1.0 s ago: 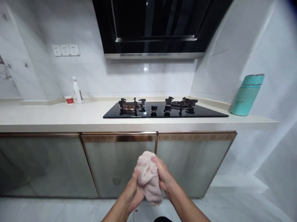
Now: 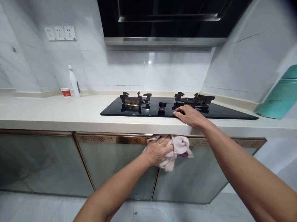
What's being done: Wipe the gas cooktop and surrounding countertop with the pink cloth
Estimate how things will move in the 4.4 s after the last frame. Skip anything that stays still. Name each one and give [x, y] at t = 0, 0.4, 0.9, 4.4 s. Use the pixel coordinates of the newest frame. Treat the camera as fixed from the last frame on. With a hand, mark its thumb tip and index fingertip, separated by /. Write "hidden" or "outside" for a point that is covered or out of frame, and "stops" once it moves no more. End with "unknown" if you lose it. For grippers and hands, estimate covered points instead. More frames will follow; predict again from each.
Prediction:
pink cloth: [173, 150] [99, 151] [148, 153] [148, 185]
left hand: [170, 155]/[173, 146] [102, 150]/[96, 137] [154, 160]/[155, 147] [153, 184]/[153, 178]
right hand: [173, 112]/[173, 113] [174, 113]/[174, 114] [173, 113]/[175, 114] [150, 186]/[151, 178]

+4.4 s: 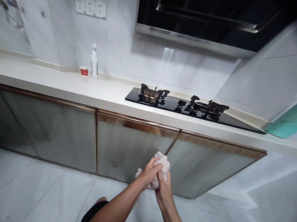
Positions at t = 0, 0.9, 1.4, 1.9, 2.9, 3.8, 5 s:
pink cloth: [157, 168] [140, 161] [124, 143] [145, 157] [149, 161] [175, 139] [138, 130]
left hand: [164, 166]/[162, 163] [137, 153]/[136, 153] [113, 141]/[106, 140] [138, 156]/[137, 155] [153, 159]/[146, 149] [137, 149]/[134, 141] [152, 138]/[150, 130]
right hand: [159, 168]/[159, 163] [141, 167]/[139, 159] [124, 151]/[120, 145] [143, 165]/[143, 159] [157, 154]/[153, 150] [160, 137]/[173, 133] [164, 173]/[158, 169]

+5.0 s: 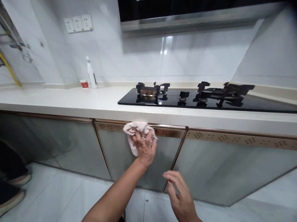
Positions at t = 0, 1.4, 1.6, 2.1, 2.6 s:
pink cloth: [139, 134] [116, 170] [117, 156] [169, 136] [200, 139]
left hand: [155, 141]/[151, 133] [114, 162]/[110, 160] [117, 153]/[110, 150] [176, 147]/[186, 146] [206, 151]/[220, 149]
right hand: [171, 182]/[164, 178] [173, 170]/[168, 170] [170, 172]/[163, 171] [149, 195]/[142, 194] [149, 197]/[146, 195]

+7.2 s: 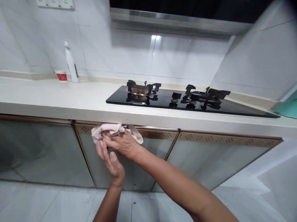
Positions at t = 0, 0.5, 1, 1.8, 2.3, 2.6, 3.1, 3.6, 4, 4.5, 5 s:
pink cloth: [115, 132] [200, 140] [198, 121] [186, 120] [187, 126] [118, 123] [118, 120] [190, 126] [112, 121] [105, 120] [187, 126]
left hand: [127, 148]/[119, 139] [150, 166]/[153, 157] [148, 163]/[147, 153] [191, 133]/[206, 105] [185, 127]/[186, 113] [117, 123]/[118, 110] [117, 118]/[119, 104] [190, 125]/[192, 114] [107, 119]/[112, 110] [105, 119]/[110, 103] [185, 131]/[190, 111]
right hand: [109, 143]/[103, 138] [193, 146]/[194, 139] [193, 132]/[195, 116] [195, 129]/[192, 114] unknown

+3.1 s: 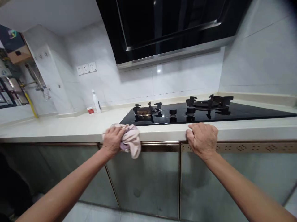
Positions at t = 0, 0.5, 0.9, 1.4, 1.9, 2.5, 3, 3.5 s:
pink cloth: [127, 138] [182, 138] [124, 140] [119, 140] [181, 137] [169, 140] [165, 143] hidden
left hand: [126, 137]/[127, 127] [181, 137]/[182, 127] [120, 139]/[123, 132] [119, 139]/[121, 127] [182, 142]/[181, 125] [162, 133]/[168, 126] [148, 112]/[150, 115] [160, 119]/[158, 122]
right hand: [187, 130]/[188, 128] [194, 133]/[190, 130] [192, 132]/[188, 128] [188, 130]/[188, 128] [196, 122]/[191, 118] [160, 143]/[162, 120] [164, 137]/[163, 132] unknown

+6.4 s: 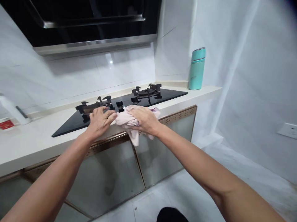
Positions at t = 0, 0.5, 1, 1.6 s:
pink cloth: [134, 122] [199, 95] [137, 114] [186, 96]
left hand: [115, 113]/[116, 113] [123, 123]/[119, 114] [119, 116]/[116, 106] [117, 116]/[115, 112]
right hand: [129, 127]/[127, 112] [193, 89]/[200, 87] [129, 111]/[136, 108] [180, 89]/[186, 90]

